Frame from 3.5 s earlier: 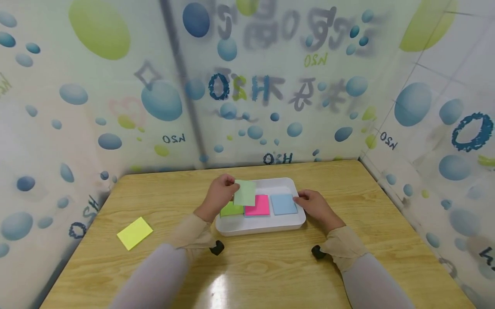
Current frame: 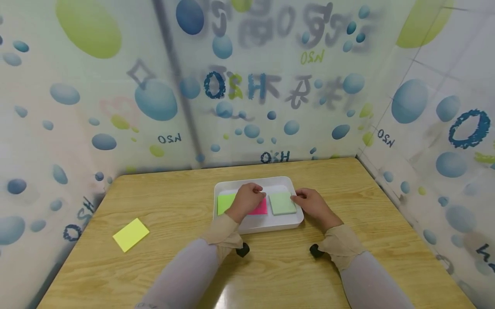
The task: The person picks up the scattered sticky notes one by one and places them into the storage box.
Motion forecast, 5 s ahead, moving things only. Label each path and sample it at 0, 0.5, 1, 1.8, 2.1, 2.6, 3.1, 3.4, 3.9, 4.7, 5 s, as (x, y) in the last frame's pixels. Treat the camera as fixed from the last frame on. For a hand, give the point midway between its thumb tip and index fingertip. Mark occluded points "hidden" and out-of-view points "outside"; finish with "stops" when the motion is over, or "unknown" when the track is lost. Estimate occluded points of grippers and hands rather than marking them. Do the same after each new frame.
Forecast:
yellow sticky note pad: (131, 234) (131, 234) (131, 234) (131, 234) (131, 234) (132, 233) (133, 232) (138, 230) (144, 229) (147, 226) (148, 224)
left hand: (260, 193) (239, 185) (209, 181) (150, 193) (140, 207) (141, 225) (133, 228) (136, 231) (141, 227) (139, 222) (136, 214)

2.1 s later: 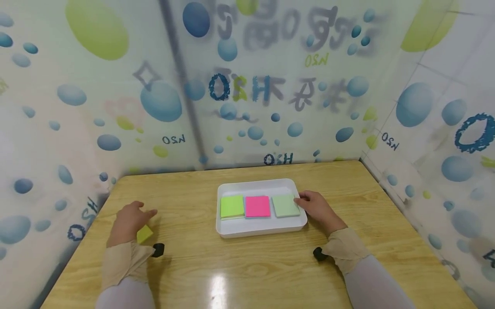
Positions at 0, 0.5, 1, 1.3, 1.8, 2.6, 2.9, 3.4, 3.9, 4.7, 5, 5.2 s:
yellow sticky note pad: (137, 233) (135, 233) (136, 232) (142, 231) (147, 230) (150, 226) (152, 224) (157, 218) (173, 207) (218, 195) (238, 196) (249, 196)
left hand: (144, 208) (144, 226) (136, 229) (139, 231) (144, 228) (142, 223) (139, 215) (145, 207) (160, 199) (205, 190) (226, 190) (237, 191)

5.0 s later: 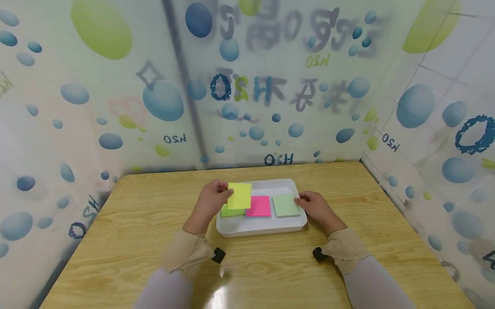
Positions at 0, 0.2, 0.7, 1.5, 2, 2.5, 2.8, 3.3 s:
yellow sticky note pad: (239, 196) (250, 196) (266, 201) (283, 202) (283, 203) (286, 207) stops
left hand: (227, 190) (238, 191) (254, 196) (269, 198) stops

